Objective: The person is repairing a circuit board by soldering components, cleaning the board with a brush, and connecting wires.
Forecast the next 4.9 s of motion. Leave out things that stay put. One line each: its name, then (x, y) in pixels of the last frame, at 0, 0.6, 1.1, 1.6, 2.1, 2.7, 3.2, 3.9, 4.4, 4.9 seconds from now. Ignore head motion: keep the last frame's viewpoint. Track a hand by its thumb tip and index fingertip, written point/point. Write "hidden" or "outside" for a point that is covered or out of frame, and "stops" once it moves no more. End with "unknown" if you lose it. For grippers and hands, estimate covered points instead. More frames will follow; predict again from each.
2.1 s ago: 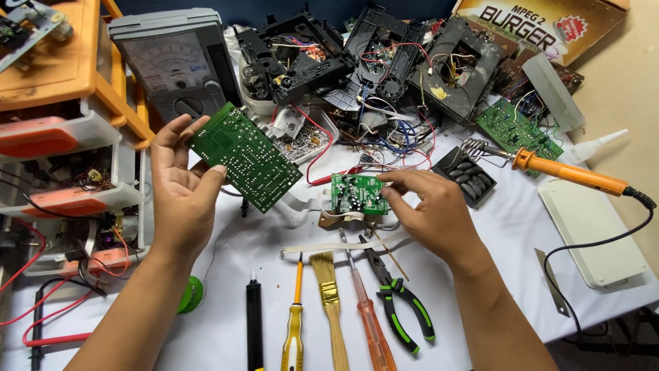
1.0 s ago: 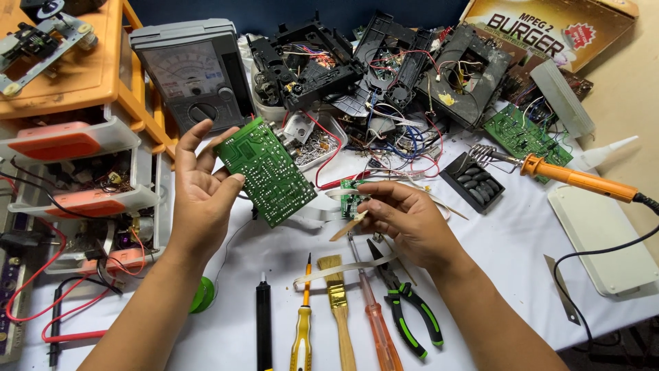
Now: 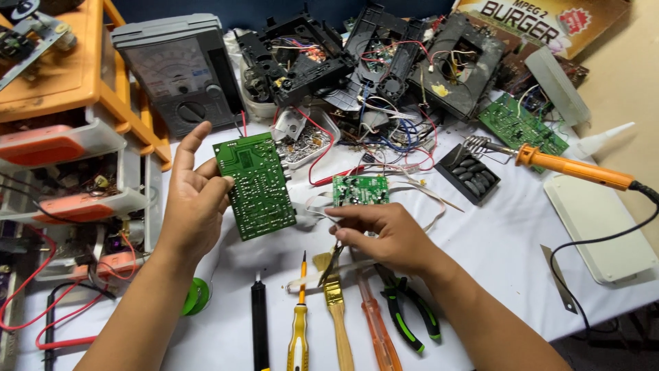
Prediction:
large green and brown circuit board: (255, 185) (248, 187) (252, 189) (250, 188) (249, 189) (252, 192) (254, 201) (253, 200) (252, 181) (266, 158)
small green circuit board with cables: (360, 191) (360, 191) (360, 191) (359, 205) (346, 245) (340, 236) (326, 235) (325, 237) (327, 230) (315, 228)
tiny tapered green and tan circuit board: (331, 264) (339, 262) (339, 262) (339, 262) (330, 318) (327, 320) stops
white ribbon cable with connector: (412, 185) (406, 178) (402, 177) (373, 156) (373, 201) (329, 182) (318, 186) (318, 188) (301, 162) hidden
left hand: (231, 181)/(210, 131) (219, 178)/(200, 132) (220, 182)/(202, 136) (224, 180)/(203, 129) (225, 183)/(203, 126) (229, 186)/(216, 129) (234, 194)/(229, 133) (230, 186)/(231, 134) (226, 183)/(220, 134) (238, 190)/(205, 130)
right hand: (338, 235)/(328, 210) (425, 175)/(417, 164) (419, 179)/(415, 168) (407, 152)/(408, 136) (389, 163)/(384, 133) (327, 134)/(319, 108) (324, 137)/(333, 97) (326, 152)/(333, 115) (328, 139)/(319, 114) (291, 181)/(290, 145)

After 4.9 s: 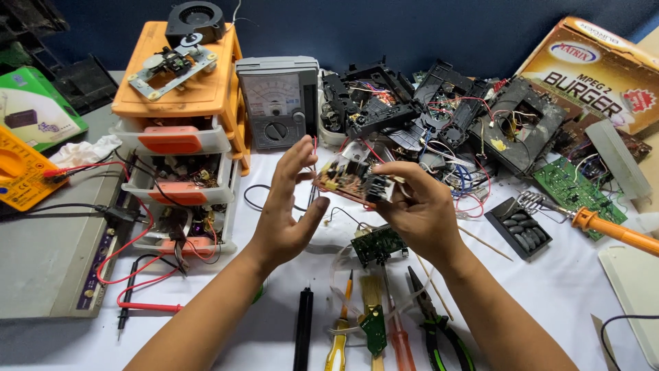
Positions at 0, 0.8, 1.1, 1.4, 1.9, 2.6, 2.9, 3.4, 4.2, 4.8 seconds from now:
large green and brown circuit board: (352, 177) (338, 174) (340, 178) (336, 182) (328, 181) (325, 175) (332, 177) (343, 186) (333, 176) (337, 183)
small green circuit board with cables: (378, 245) (366, 246) (365, 247) (364, 247) (364, 247) (381, 247) (383, 246) (378, 248) stops
left hand: (326, 198)/(312, 147) (335, 225)/(320, 147) (325, 210)/(318, 148) (309, 194)/(319, 148) (295, 186)/(317, 151) (291, 175)/(309, 148) (302, 182)/(319, 153) (322, 196)/(341, 161) (308, 186)/(322, 151) (319, 195)/(336, 157)
right hand: (365, 200)/(374, 170) (370, 197)/(359, 195) (371, 200)/(358, 198) (366, 200)/(353, 202) (369, 202)/(358, 190) (392, 182)/(386, 168) (378, 189)/(378, 167) (366, 195)/(361, 184) (378, 191)/(362, 179) (367, 201)/(364, 197)

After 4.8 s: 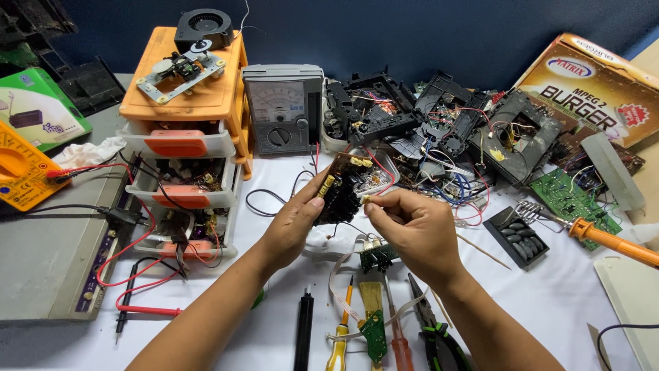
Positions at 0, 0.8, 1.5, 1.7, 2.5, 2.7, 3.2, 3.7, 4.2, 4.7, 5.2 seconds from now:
large green and brown circuit board: (341, 190) (348, 202) (350, 204) (350, 205) (353, 208) (353, 207) (353, 209) (354, 212) (352, 210) (355, 212) (357, 215)
white ribbon cable with connector: (368, 200) (366, 202) (362, 212) (363, 212) (365, 209) (367, 208) (368, 207) (368, 208) (367, 203) hidden hidden
left hand: (323, 201)/(341, 164) (339, 219)/(345, 166) (355, 238)/(351, 169) (357, 240)/(347, 169) (357, 242)/(350, 178) (357, 240)/(356, 185) (361, 242)/(360, 185) (362, 241)/(363, 187) (360, 237)/(356, 181) (356, 234)/(354, 179) (360, 240)/(359, 185)

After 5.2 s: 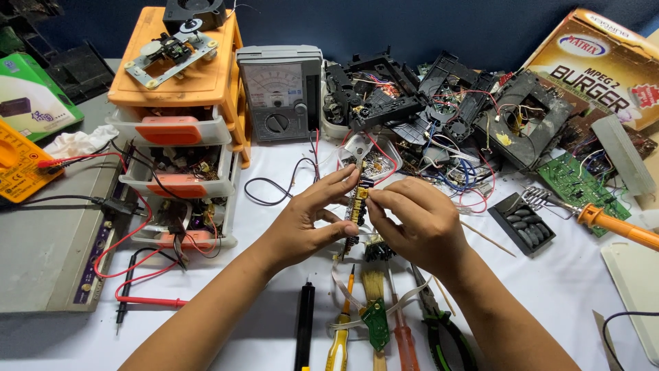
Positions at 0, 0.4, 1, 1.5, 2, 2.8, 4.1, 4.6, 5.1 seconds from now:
large green and brown circuit board: (357, 204) (356, 205) (348, 198) (338, 189) (328, 185) (322, 180) stops
small green circuit board with cables: (379, 248) (378, 249) (392, 245) (392, 245) (390, 249) (400, 229) (407, 224) (401, 226) (401, 233)
tiny tapered green and tan circuit board: (377, 324) (377, 324) (377, 324) (377, 324) (377, 324) (373, 298) (366, 296) stops
left hand: (360, 230)/(359, 173) (360, 233)/(359, 174) (358, 226)/(343, 150) (346, 212)/(319, 141) (342, 207)/(312, 138) (335, 194)/(306, 138) (337, 199)/(312, 138) (329, 202)/(308, 137) (329, 200)/(308, 136)
right hand: (368, 196)/(364, 199) (367, 196)/(363, 201) (387, 190)/(379, 179) (417, 186)/(411, 174) (397, 254)/(398, 237) (411, 233)/(407, 225) (474, 217)/(463, 211) (470, 223)/(461, 216) (466, 222)/(458, 208)

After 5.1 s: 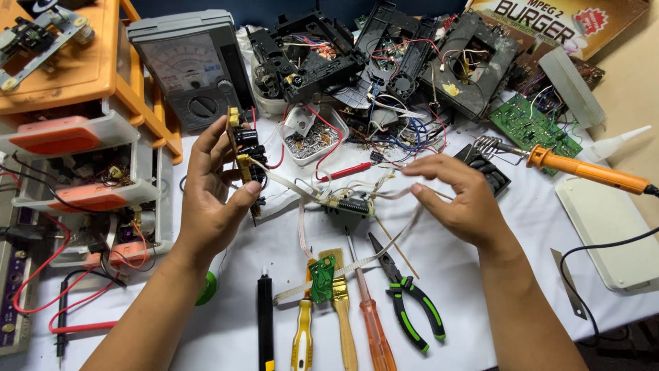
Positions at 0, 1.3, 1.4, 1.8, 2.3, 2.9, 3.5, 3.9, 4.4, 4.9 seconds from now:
small green circuit board with cables: (348, 208) (348, 212) (349, 212) (349, 209) (352, 209) (350, 210) (346, 204) (347, 202) (349, 199) (336, 197)
left hand: (258, 187)/(224, 118) (263, 200)/(232, 124) (263, 200)/(232, 124) (263, 200)/(232, 124) (264, 201)/(233, 123) (264, 200)/(233, 124) (261, 200)/(231, 125) (262, 200)/(231, 125) (261, 202)/(230, 125) (257, 198)/(228, 124)
right hand: (413, 186)/(403, 172) (395, 199)/(392, 193) (390, 200)/(387, 193) (398, 173)/(394, 177) (401, 184)/(395, 170) (375, 202)/(368, 195) (366, 195)/(356, 191) (379, 194)/(372, 192) (368, 194)/(376, 195) (360, 178)/(356, 175)

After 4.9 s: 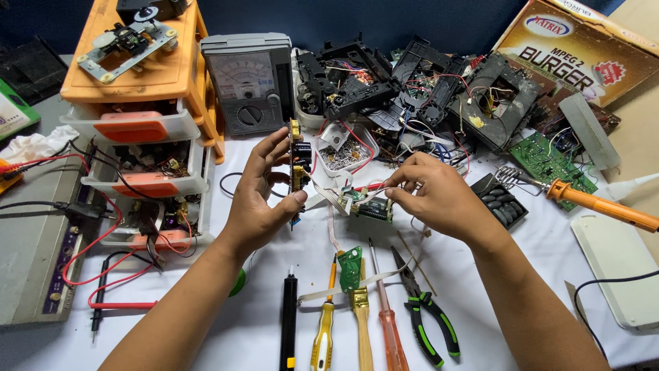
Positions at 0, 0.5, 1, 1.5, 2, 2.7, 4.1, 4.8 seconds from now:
small green circuit board with cables: (369, 206) (367, 223) (366, 227) (366, 227) (365, 225) (365, 227) (360, 228) (357, 226)
right hand: (393, 191)/(389, 188) (390, 207)/(382, 207) (405, 214)/(402, 198) (402, 218)/(394, 207) (379, 208)/(376, 196) (379, 207)/(366, 193) (376, 214)/(371, 210) (406, 205)/(397, 199)

